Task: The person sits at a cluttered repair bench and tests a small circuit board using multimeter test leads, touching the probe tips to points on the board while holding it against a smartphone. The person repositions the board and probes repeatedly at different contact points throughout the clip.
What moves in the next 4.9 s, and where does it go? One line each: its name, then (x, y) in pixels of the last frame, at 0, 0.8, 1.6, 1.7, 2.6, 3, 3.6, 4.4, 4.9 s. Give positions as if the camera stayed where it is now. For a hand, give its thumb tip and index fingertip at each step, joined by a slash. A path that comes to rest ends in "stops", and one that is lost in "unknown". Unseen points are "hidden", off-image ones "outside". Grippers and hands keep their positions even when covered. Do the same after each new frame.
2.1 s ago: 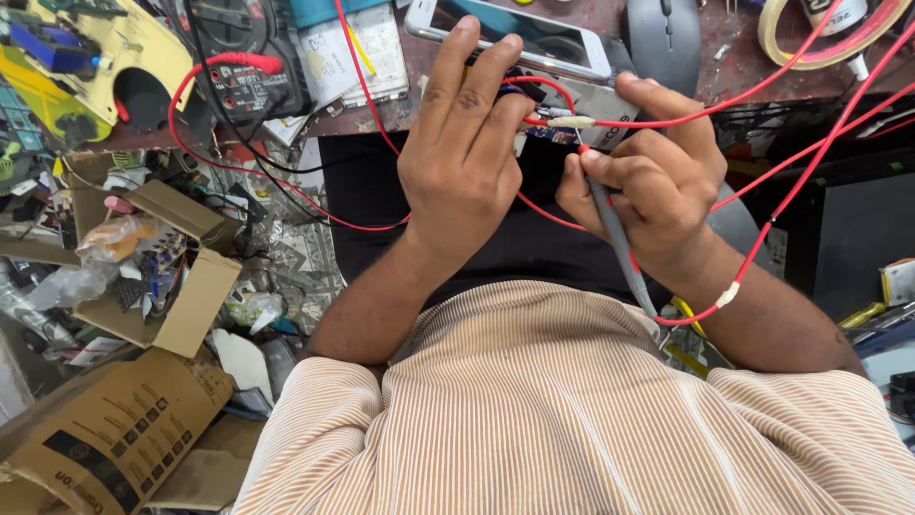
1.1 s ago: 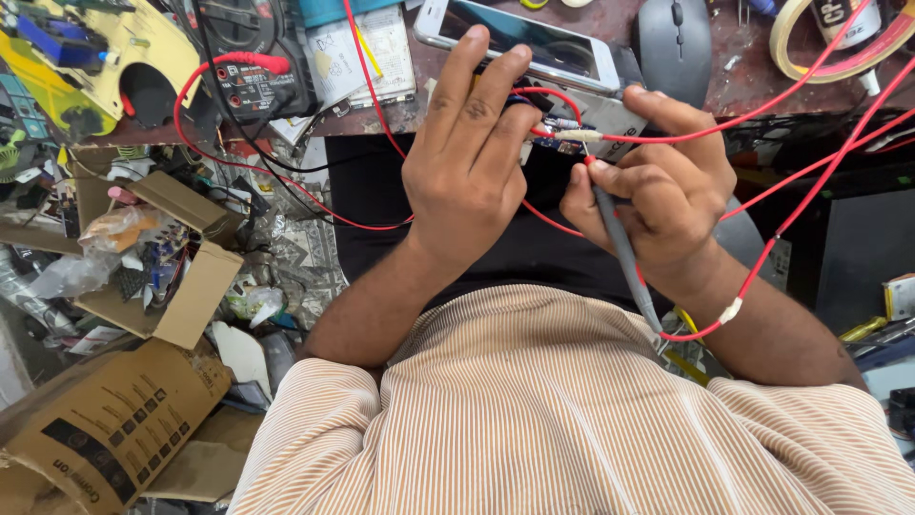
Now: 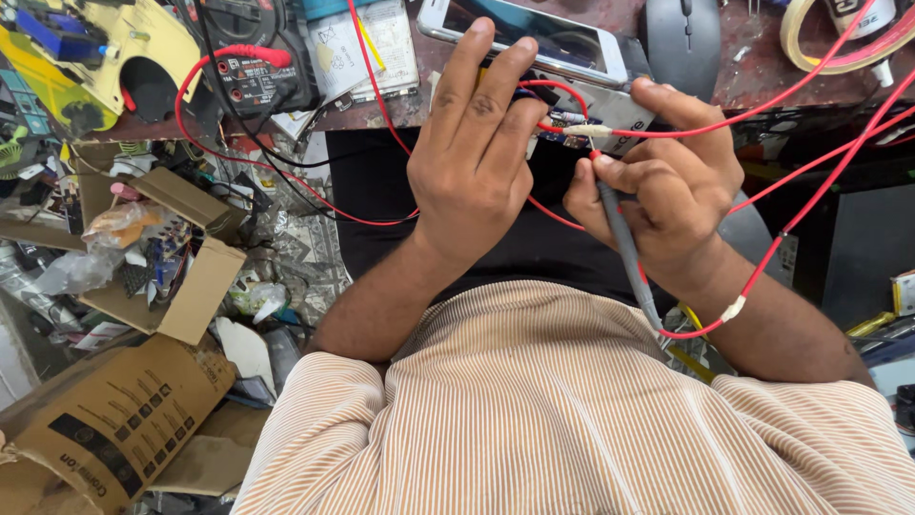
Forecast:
grey multimeter probe with red lead: (626, 243) (621, 244) (615, 245) (615, 245) (612, 245) (601, 242) (581, 238) (561, 232) (569, 235)
small blue circuit board: (568, 137) (564, 135) (562, 134) (561, 135) (558, 134) (555, 133) (527, 130) (498, 117) (504, 118)
left hand: (518, 105)/(522, 107) (508, 108)/(524, 103) (507, 117)/(520, 105) (504, 115)/(519, 106) (504, 118)/(520, 108) (501, 127)/(517, 106) (483, 117)/(497, 108) (465, 92)/(470, 99) (469, 93)/(476, 98)
right hand: (581, 163)/(613, 171) (578, 160)/(613, 175) (574, 163)/(608, 175) (572, 165)/(607, 175) (569, 160)/(604, 174) (564, 160)/(593, 169) (557, 156)/(578, 165) (542, 157)/(567, 170) (546, 155)/(569, 167)

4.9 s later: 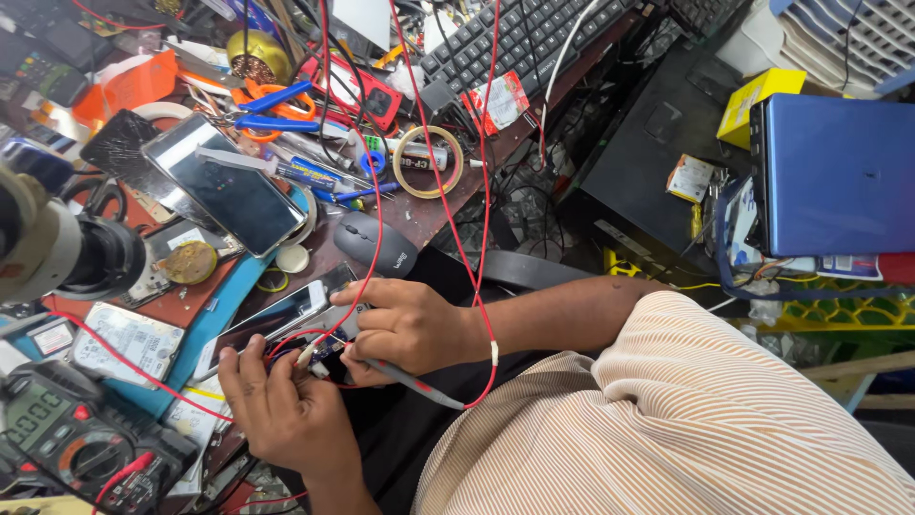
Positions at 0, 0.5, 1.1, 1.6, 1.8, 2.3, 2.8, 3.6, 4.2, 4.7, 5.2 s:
grey multimeter probe with red lead: (407, 381) (417, 368) (416, 354) (420, 357) (421, 358) (423, 363) (424, 367) (427, 359) (431, 356) stops
small blue circuit board: (322, 351) (333, 339) (335, 322) (336, 323) (334, 326) (334, 332) (337, 333) (344, 329) stops
left hand: (288, 358)/(290, 359) (303, 352)/(300, 345) (303, 333)/(299, 331) (304, 338)/(298, 332) (307, 341)/(301, 335) (304, 343)/(303, 344) (303, 345)/(302, 344) (308, 349)/(309, 338) (312, 350)/(313, 339) stops
right hand: (346, 354)/(366, 347) (355, 340)/(367, 337) (352, 332)/(368, 327) (355, 334)/(371, 329) (354, 335)/(373, 330) (358, 340)/(374, 333) (356, 341)/(371, 335) (364, 333)/(379, 331) (369, 329)/(386, 327) stops

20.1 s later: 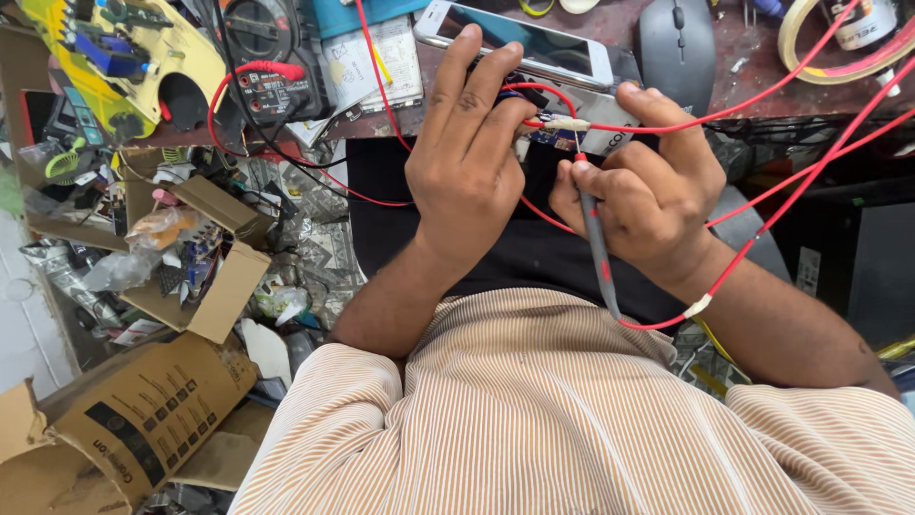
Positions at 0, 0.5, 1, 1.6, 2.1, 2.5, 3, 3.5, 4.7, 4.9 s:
grey multimeter probe with red lead: (598, 240) (597, 241) (590, 243) (586, 245) (589, 244) (588, 244) (585, 243) (583, 245) (576, 245) (574, 243)
small blue circuit board: (558, 134) (556, 135) (553, 135) (551, 138) (552, 137) (551, 137) (548, 137) (550, 139) (542, 139) (538, 137)
left hand: (509, 108)/(516, 104) (505, 113)/(516, 108) (511, 113)/(515, 107) (503, 116)/(511, 109) (500, 122)/(510, 113) (502, 117)/(511, 110) (498, 124)/(510, 113) stops

